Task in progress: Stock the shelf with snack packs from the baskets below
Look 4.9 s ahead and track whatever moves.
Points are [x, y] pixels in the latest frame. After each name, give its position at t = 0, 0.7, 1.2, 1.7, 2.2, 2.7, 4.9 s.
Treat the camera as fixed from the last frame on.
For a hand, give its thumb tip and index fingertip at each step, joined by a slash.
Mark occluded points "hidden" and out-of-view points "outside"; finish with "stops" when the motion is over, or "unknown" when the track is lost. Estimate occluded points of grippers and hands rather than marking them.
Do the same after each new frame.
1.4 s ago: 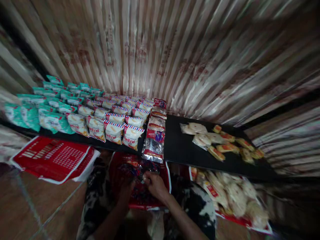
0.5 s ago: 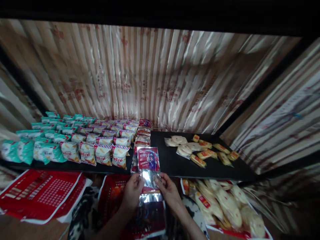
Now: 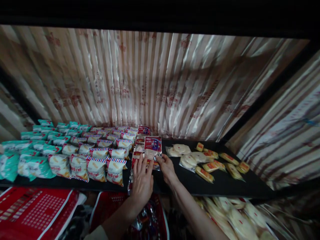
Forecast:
red and silver snack pack: [153, 151] [145, 143] [144, 141] stops
left hand: [149, 175]/[153, 160] [143, 153]/[145, 146] stops
right hand: [155, 154]/[158, 155] [148, 144]/[148, 146] [152, 137]/[151, 135] [139, 132]/[139, 128] [139, 132]/[140, 131] [139, 132]/[138, 132] [136, 221]/[134, 213]

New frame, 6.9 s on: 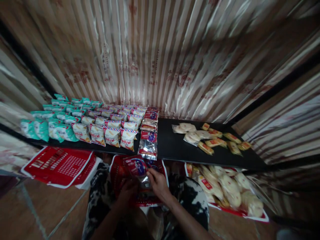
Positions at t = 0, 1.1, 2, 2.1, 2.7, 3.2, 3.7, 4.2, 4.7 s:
red and silver snack pack: [138, 171] [152, 128] [149, 128] [149, 128] [150, 128] [150, 128] stops
left hand: [138, 185]/[138, 182] [149, 139]/[147, 138] [147, 142]/[147, 137] [147, 143]/[147, 137] [149, 141]/[148, 131] [148, 134]/[145, 126] [147, 134]/[145, 127] stops
right hand: [148, 172]/[145, 177] [158, 127]/[156, 129] [145, 120]/[146, 117] [144, 121]/[146, 118] [144, 121]/[146, 118] [144, 121]/[147, 117] [143, 120]/[146, 117] [146, 118]/[148, 114] [145, 118]/[149, 114]

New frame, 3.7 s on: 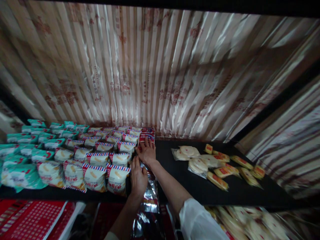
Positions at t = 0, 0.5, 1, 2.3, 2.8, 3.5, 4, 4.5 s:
left hand: [142, 167]/[139, 156] [142, 167]/[141, 157] [143, 167]/[142, 157] outside unknown
right hand: [136, 148]/[140, 143] [139, 144]/[142, 138] [138, 144]/[143, 138] outside outside outside outside/[151, 232] outside/[161, 238]

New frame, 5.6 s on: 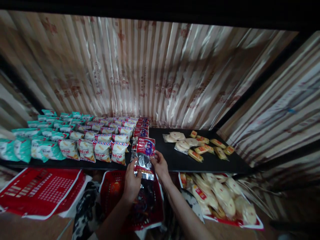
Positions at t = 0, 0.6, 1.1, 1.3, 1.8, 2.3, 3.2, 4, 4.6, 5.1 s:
red and silver snack pack: [145, 157] [141, 150] stops
red and silver snack pack: hidden hidden hidden hidden hidden hidden [136, 190] [132, 183] [160, 185] [159, 161]
left hand: [138, 170]/[138, 159] [136, 163]/[136, 154] [135, 164]/[136, 156] [136, 163]/[136, 156] [136, 165]/[135, 156] [130, 191]/[133, 186] [132, 203]/[136, 200] [131, 203]/[133, 198] [155, 200]/[154, 201] [152, 173]/[150, 167]
right hand: [150, 156]/[153, 151] [147, 151]/[146, 146] [145, 154]/[144, 148] [145, 154]/[144, 148] [146, 154]/[146, 149] [149, 178]/[146, 174] [142, 190]/[139, 190] [140, 191]/[141, 193] [166, 192]/[169, 182] [161, 166]/[163, 160]

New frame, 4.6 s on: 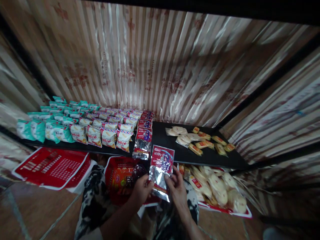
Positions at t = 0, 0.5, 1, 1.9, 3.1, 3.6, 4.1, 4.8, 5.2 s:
red and silver snack pack: [161, 171] [161, 149] [146, 133] [145, 134] stops
left hand: [155, 181]/[154, 183] [154, 159]/[152, 155] unknown
right hand: [166, 176]/[170, 168] [163, 154]/[165, 149] [150, 137]/[154, 133] [148, 139]/[149, 135] [138, 134]/[141, 128] [154, 160]/[151, 160] [144, 173]/[141, 173] [141, 173]/[136, 173] [145, 171]/[144, 170]

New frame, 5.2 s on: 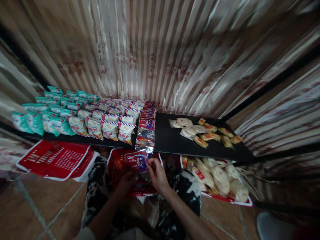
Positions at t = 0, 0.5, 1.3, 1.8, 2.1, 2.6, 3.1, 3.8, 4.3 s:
red and silver snack pack: [138, 165] [164, 160] [156, 125] [149, 117] [149, 116] [153, 107] stops
left hand: [139, 176]/[139, 175] [157, 168]/[155, 168] [150, 138]/[151, 132] [145, 132]/[147, 127] [146, 132]/[148, 126] [155, 117]/[157, 112] [153, 109]/[155, 107] [152, 111]/[153, 110] [156, 116]/[159, 114]
right hand: [149, 165]/[148, 163] [168, 165]/[173, 156] [159, 127]/[164, 121] [152, 120]/[154, 115] [153, 118]/[154, 113] [158, 108]/[158, 106] [155, 104]/[154, 104] [154, 105]/[154, 104] [161, 109]/[159, 107]

